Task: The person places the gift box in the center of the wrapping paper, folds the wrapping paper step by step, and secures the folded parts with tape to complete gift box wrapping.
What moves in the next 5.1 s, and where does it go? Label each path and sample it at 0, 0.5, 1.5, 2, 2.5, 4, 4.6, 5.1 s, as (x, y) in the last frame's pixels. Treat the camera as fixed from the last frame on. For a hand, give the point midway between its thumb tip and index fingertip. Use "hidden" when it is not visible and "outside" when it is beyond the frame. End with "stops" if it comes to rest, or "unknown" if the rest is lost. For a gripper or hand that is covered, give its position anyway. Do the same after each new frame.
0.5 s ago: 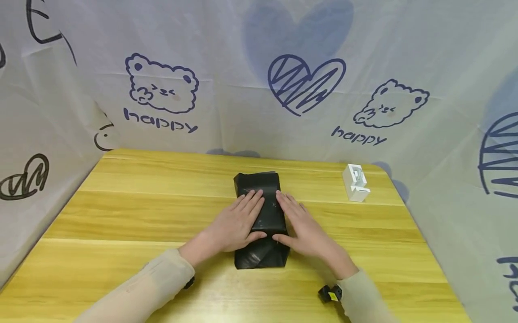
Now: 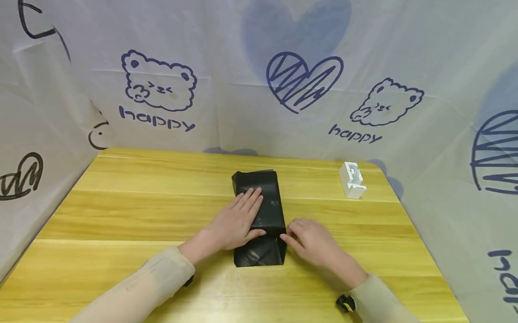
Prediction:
right hand: (283, 234) (282, 230) (281, 239) (282, 244) (282, 252) (273, 222) (270, 219) (268, 218)

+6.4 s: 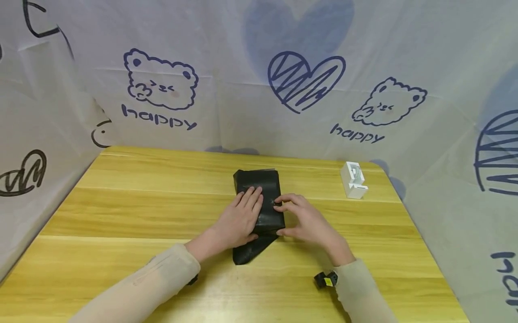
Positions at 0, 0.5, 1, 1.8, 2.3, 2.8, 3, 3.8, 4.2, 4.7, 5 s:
right hand: (273, 218) (277, 224) (262, 265) (254, 267) (264, 261) (266, 257) (265, 257) (255, 270) (255, 267) (266, 257) (283, 234)

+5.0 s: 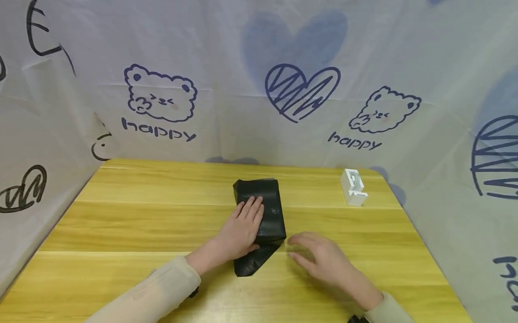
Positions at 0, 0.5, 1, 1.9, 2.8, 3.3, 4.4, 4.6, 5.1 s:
right hand: (284, 243) (272, 219) (269, 220) (269, 220) (268, 220) (269, 220) (252, 274) (254, 272) (257, 271)

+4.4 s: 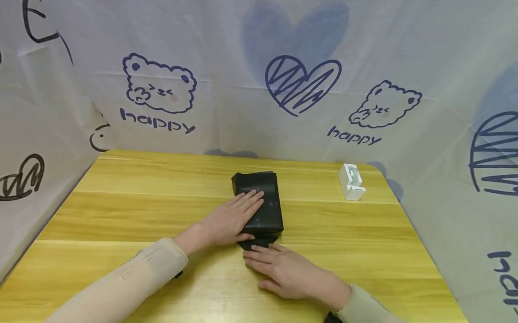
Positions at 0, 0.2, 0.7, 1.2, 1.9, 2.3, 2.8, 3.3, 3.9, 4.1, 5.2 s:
right hand: (250, 266) (252, 264) (254, 264) (251, 260) (251, 260) (253, 264) (255, 267) (255, 269) (265, 239) (270, 212) (266, 208)

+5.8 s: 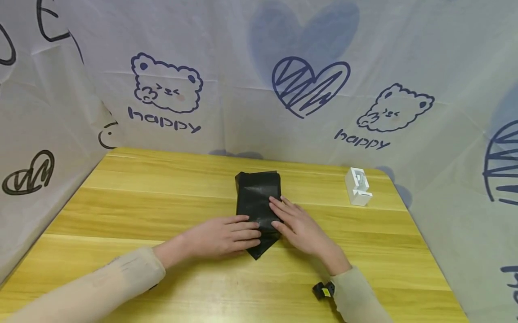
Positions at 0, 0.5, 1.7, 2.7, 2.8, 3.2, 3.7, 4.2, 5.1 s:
left hand: (251, 241) (253, 246) (255, 237) (259, 219) (259, 219) (257, 216) stops

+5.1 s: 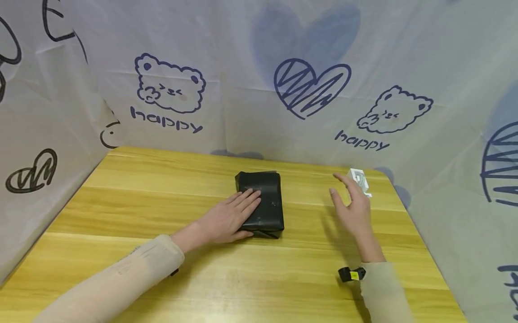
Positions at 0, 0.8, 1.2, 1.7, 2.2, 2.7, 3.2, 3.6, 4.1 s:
right hand: (328, 180) (361, 191) (359, 190) (358, 191) (358, 189) (359, 192) (360, 196) (359, 200) (356, 203)

